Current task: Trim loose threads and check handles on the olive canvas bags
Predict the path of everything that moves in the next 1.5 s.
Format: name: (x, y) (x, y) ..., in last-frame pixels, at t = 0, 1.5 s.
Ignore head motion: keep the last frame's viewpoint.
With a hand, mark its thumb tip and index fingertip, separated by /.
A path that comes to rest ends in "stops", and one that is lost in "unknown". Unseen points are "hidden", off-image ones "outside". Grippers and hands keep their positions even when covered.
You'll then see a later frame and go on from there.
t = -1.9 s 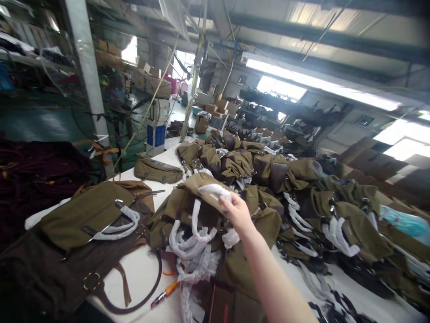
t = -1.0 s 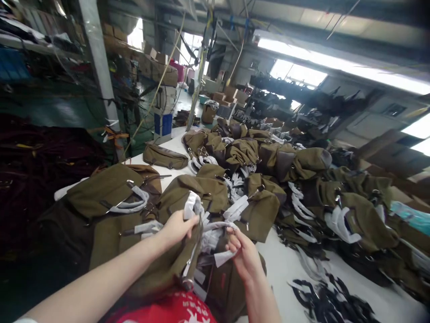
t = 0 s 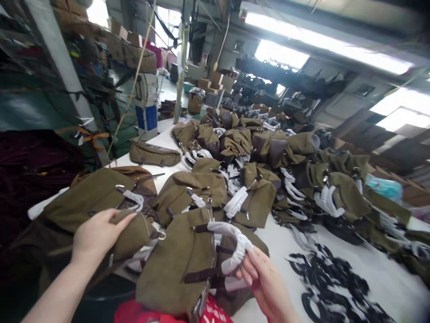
olive canvas bag with wrapped handles: (178, 260) (204, 257)
olive canvas bag with wrapped handles: (131, 240) (177, 176)
left hand: (134, 214)/(121, 217) (221, 241)/(212, 260)
right hand: (249, 248)/(247, 263) (220, 309)/(214, 301)

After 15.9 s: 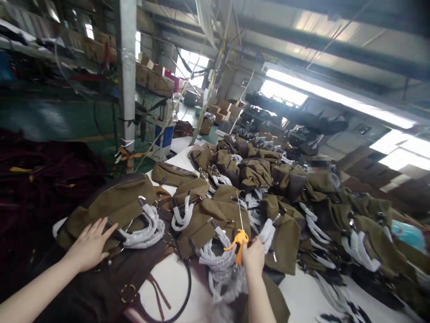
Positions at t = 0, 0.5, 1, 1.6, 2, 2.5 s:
olive canvas bag with wrapped handles: (189, 197) (188, 193) (160, 252) (155, 318) outside outside
left hand: (107, 248)/(117, 224) (107, 266)/(113, 247) (160, 259)/(154, 269) (188, 261)/(177, 280) (192, 289)/(180, 309) (189, 297)/(174, 316)
right hand: (239, 228)/(245, 228) (182, 195)/(183, 200) (210, 229)/(204, 231) outside outside outside

